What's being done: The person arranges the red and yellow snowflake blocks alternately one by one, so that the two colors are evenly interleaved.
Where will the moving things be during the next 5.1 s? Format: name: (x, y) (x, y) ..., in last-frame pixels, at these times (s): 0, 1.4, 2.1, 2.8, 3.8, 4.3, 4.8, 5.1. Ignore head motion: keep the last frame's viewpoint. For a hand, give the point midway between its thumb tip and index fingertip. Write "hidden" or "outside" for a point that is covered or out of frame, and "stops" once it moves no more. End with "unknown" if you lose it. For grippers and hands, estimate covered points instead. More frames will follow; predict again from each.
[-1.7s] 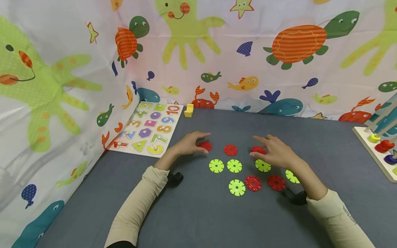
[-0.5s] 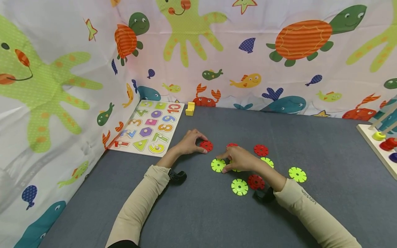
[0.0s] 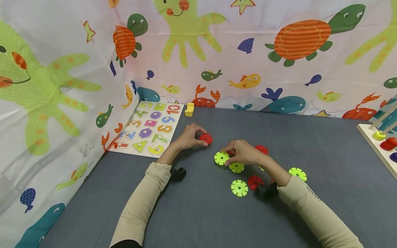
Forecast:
red snowflake block: (205, 139) (198, 127) stops
yellow snowflake block: (221, 158) (214, 128) (210, 129) stops
red snowflake block: (231, 152) (231, 152) (231, 152) (231, 152) (233, 148) (234, 147) (228, 131) (224, 131)
left hand: (208, 139) (201, 128) (200, 128) (210, 124) (214, 130) stops
right hand: (223, 158) (216, 129) (211, 129) (222, 125) (234, 149) (235, 146) (230, 131) (226, 130)

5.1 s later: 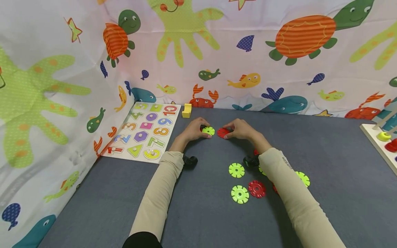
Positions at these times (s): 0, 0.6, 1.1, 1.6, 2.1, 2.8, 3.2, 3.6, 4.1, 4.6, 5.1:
yellow snowflake block: (236, 170) (236, 170) (236, 170) (236, 170) (236, 170) (241, 132) (234, 132) stops
red snowflake block: (256, 152) (256, 152) (256, 152) (256, 152) (256, 152) (256, 152) (256, 152) (256, 152) (256, 152) (265, 152) (264, 146)
left hand: (212, 131) (215, 131) (225, 132) (224, 132) (224, 132) (224, 132) (224, 132) (227, 132) (237, 132) (236, 133) unknown
right hand: (225, 132) (225, 128) (241, 143) (238, 166) (238, 169) (242, 133) (236, 132) (240, 131) (263, 145) (262, 152) (261, 146)

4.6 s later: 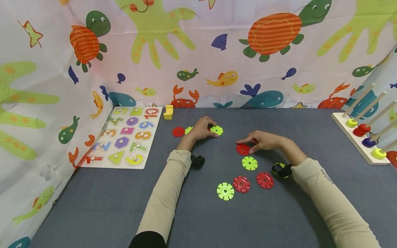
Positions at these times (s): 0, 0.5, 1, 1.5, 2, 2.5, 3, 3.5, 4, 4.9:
red snowflake block: (243, 149) (241, 143) (235, 129) (229, 130) (229, 131) (230, 130) (230, 130) (229, 131) (230, 130) (234, 129)
yellow snowflake block: (249, 163) (249, 163) (249, 163) (249, 163) (249, 163) (249, 163) (249, 163) (251, 140) (244, 131) (242, 132)
right hand: (243, 147) (242, 142) (236, 130) (231, 129) (247, 141) (251, 160) (251, 162) (252, 141) (246, 132) (250, 164)

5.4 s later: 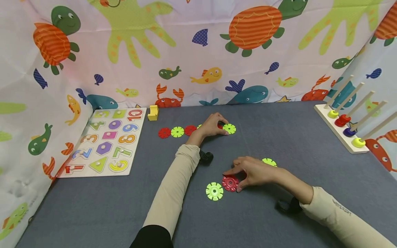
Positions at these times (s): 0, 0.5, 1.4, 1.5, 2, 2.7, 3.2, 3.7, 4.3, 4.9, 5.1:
red snowflake block: (230, 183) (236, 166) (242, 129) (242, 130) (242, 130) (243, 130) (242, 130) (242, 129) (242, 129) hidden hidden
yellow snowflake block: (214, 191) (214, 191) (214, 191) (214, 191) (214, 191) (214, 191) (215, 193) (248, 148) (255, 129) stops
left hand: (230, 129) (229, 129) (231, 129) (234, 128) (242, 129) (243, 130) (243, 130) (243, 130) (244, 129) (256, 129) (257, 130)
right hand: (231, 183) (236, 164) (242, 129) (243, 129) (244, 129) (215, 192) (216, 194) (248, 150) (256, 129) (254, 159) (253, 174)

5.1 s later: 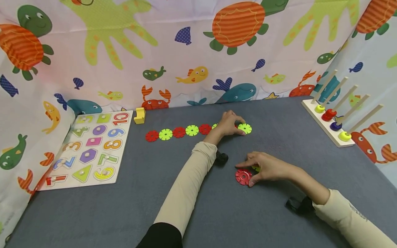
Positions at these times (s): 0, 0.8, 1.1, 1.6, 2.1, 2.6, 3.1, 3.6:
red snowflake block: (244, 176) (244, 177) (246, 157) (261, 128) stops
yellow snowflake block: (257, 167) (257, 167) (257, 167) (257, 167) (257, 167) (257, 167) (259, 164) (275, 137)
left hand: (246, 129) (246, 128) (246, 128) (246, 128) (251, 128) (258, 128) stops
right hand: (242, 174) (243, 177) (246, 157) (260, 127) (261, 131) (259, 163) (258, 164) (272, 137)

